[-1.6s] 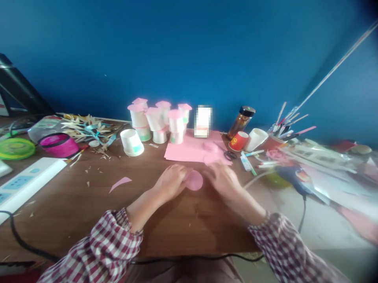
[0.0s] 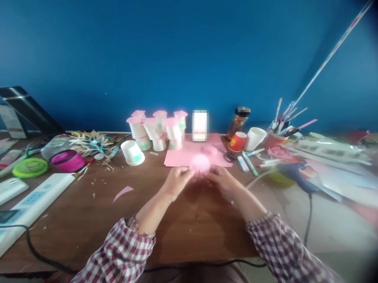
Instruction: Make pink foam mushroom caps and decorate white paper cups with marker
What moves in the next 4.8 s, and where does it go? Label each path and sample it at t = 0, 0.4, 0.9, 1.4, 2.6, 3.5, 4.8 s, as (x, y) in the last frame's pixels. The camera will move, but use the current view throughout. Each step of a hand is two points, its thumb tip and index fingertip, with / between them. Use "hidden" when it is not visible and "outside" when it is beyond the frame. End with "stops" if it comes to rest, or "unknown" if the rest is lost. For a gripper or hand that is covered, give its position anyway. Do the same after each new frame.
left hand: (197, 170)/(197, 178) (196, 173)/(198, 173) (198, 174)/(197, 179) (201, 173)/(202, 173) (202, 173)/(201, 172) (204, 176)/(200, 171) (200, 169)/(189, 159)
right hand: (204, 173)/(207, 175) (205, 172)/(205, 173) (208, 169)/(210, 177) (207, 169)/(208, 171) (205, 168)/(207, 169) (203, 167)/(206, 169) (200, 171)/(203, 166)

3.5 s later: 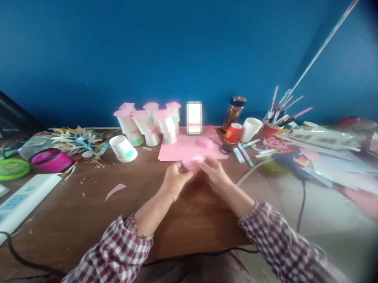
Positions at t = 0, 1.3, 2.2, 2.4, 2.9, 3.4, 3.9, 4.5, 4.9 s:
left hand: (199, 169)/(194, 164) (194, 163)/(183, 153) (193, 164)/(183, 153) (192, 164)/(182, 153) (193, 165)/(183, 153) (191, 165)/(180, 153) stops
right hand: (197, 161)/(201, 163) (194, 165)/(198, 160) (193, 168)/(198, 159) (192, 168)/(197, 160) (191, 170)/(196, 160) (190, 170)/(196, 159) (190, 171)/(195, 162) (196, 164)/(199, 159) (194, 166)/(196, 161)

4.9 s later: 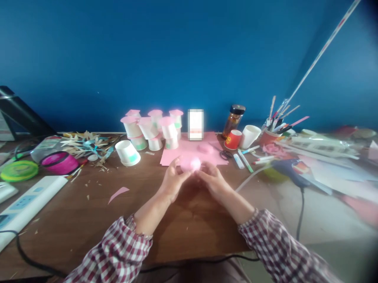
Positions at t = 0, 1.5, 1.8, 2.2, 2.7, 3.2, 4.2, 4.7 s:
pink foam circle cap: (190, 164) (204, 148) stops
pink foam circle cap: hidden (203, 159) (191, 171) (189, 166) (194, 164) (194, 167) (192, 162) (192, 164)
left hand: (194, 169)/(182, 155) (194, 174)/(195, 165) (196, 174)/(193, 164) (188, 167)/(191, 167) (191, 171)/(191, 166) (193, 169)/(193, 167) (191, 169)/(191, 169) (192, 170)/(191, 171)
right hand: (196, 171)/(197, 166) (207, 162)/(206, 164) (196, 164)/(195, 169) (195, 167)/(197, 166) (197, 168)/(200, 171) (195, 168)/(194, 169) (199, 165)/(199, 167) (198, 166)/(198, 170)

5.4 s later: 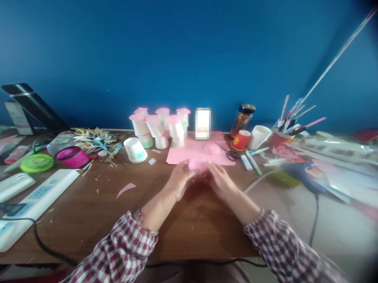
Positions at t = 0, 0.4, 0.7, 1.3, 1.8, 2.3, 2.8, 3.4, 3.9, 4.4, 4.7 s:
pink foam circle cap: (198, 163) (197, 163) (198, 164) (197, 166) (197, 165) (198, 164) (198, 163) (198, 165) (199, 171) (201, 179) (201, 181)
left hand: (201, 169)/(194, 160) (199, 168)/(191, 159) (198, 168)/(189, 159) (199, 169)/(190, 160) (199, 168)/(189, 158) (198, 168)/(190, 159) (198, 169)/(189, 159) (197, 170)/(190, 159) (201, 178)/(193, 164) (204, 186)/(195, 169) (198, 172)/(193, 175)
right hand: (207, 161)/(205, 169) (205, 163)/(203, 171) (202, 165)/(203, 172) (207, 162)/(204, 171) (201, 167)/(204, 175) (203, 165)/(205, 171) (202, 166)/(205, 173) (204, 165)/(207, 172) (206, 168)/(210, 176) (210, 177)/(215, 182) (209, 179)/(215, 184)

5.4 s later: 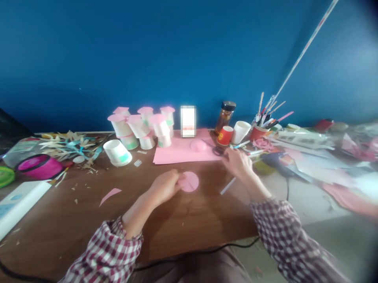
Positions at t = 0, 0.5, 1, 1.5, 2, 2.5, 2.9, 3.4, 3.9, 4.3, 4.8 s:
white and blue glue stick: (223, 157) (218, 157) (190, 181) (183, 186) (185, 185) (184, 185) (188, 182) (188, 182) (189, 181) (191, 182) (184, 185)
left hand: (184, 183)/(186, 180) (181, 183)/(186, 181) (178, 182)/(183, 184) (181, 183)/(182, 187) stops
right hand: (221, 158)/(224, 156) (220, 158)/(219, 155) (194, 184)/(191, 182) (187, 189)/(181, 183) (188, 187)/(183, 183) (188, 188)/(183, 183) (192, 183)/(191, 183) (193, 183)/(191, 183) (193, 183)/(192, 181) (194, 182)/(196, 185) (189, 186)/(188, 185)

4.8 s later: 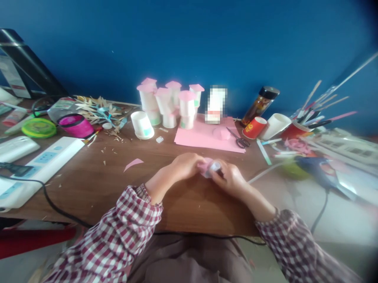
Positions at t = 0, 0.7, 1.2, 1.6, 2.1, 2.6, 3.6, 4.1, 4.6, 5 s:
pink foam circle cap: (206, 167) (209, 168) (207, 164) (208, 164) (207, 161) (212, 154) (216, 148) (216, 150) stops
white and blue glue stick: (213, 168) (251, 141) (261, 143) (267, 147) stops
left hand: (203, 168)/(204, 172) (204, 167)/(208, 160) (202, 169)/(206, 157) (206, 169)/(206, 160) (204, 167)/(203, 155) (208, 158)/(203, 140) (215, 157)/(213, 158) (216, 158)/(214, 161) stops
right hand: (212, 171)/(210, 170) (250, 145)/(252, 141) (257, 147)/(260, 149) (234, 151)/(234, 146) (216, 162)/(215, 162) (221, 154)/(220, 151) (222, 154)/(220, 157) (222, 153)/(220, 157) stops

